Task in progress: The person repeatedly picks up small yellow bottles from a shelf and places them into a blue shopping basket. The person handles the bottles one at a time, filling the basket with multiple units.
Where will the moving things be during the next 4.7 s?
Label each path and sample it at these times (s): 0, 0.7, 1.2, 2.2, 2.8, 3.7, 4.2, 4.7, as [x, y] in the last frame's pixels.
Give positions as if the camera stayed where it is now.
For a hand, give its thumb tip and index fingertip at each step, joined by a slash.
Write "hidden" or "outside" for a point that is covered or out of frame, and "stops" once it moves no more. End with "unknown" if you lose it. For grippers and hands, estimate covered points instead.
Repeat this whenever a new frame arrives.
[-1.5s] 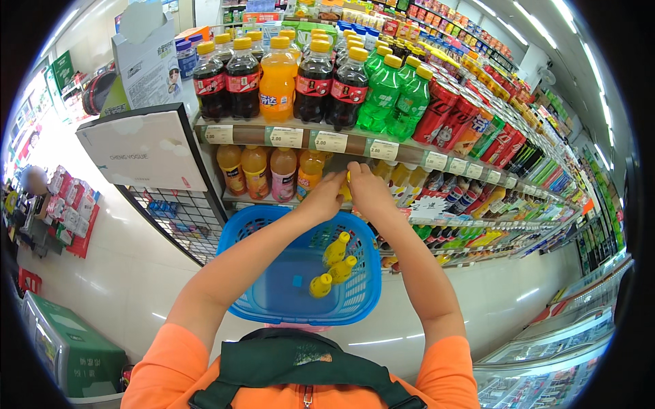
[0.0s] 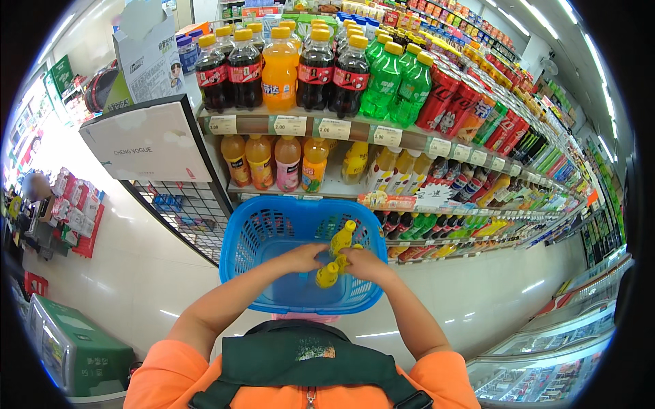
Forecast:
small yellow bottle: [326, 275] [332, 255] [343, 179] [336, 162] [334, 159] [334, 159] [334, 159] hidden
small yellow bottle: [344, 261] [344, 261] [344, 261] [344, 261] [344, 261] [339, 265] [335, 225] [347, 170]
left hand: [322, 267]/[330, 248] [331, 253]/[335, 238] [339, 175]/[343, 159] [326, 188]/[335, 170] [341, 236]/[347, 222] [343, 264]/[344, 254] [341, 217]/[339, 205] [352, 171]/[350, 157]
right hand: [344, 266]/[343, 251] [334, 248]/[344, 238] [344, 168]/[354, 159] [332, 138]/[336, 128] [349, 208]/[355, 198] [345, 260]/[348, 249] [333, 241]/[343, 215] [339, 190]/[352, 169]

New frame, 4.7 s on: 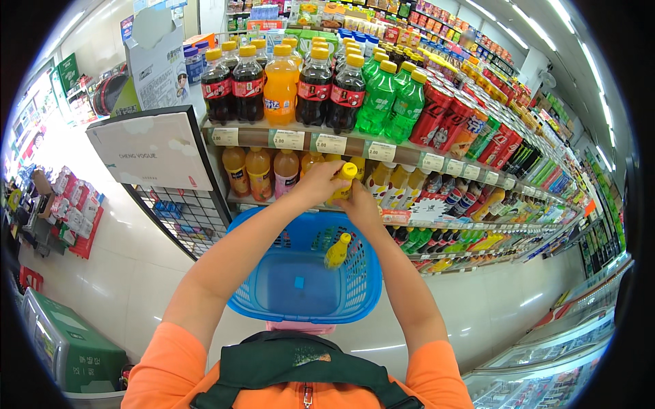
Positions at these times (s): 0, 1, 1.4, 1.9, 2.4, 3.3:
small yellow bottle: [337, 253] [337, 253] [337, 253] [333, 260] [339, 259] [369, 181]
left hand: [348, 184]/[346, 171] [333, 175]/[332, 155] [327, 193]/[329, 172] [325, 257]/[329, 239] [339, 265]/[337, 245] [362, 192]/[358, 172]
right hand: [335, 202]/[348, 183] [329, 191]/[342, 180] [337, 217]/[346, 205] [334, 264]/[341, 250] [336, 248]/[343, 236] [362, 176]/[371, 169]

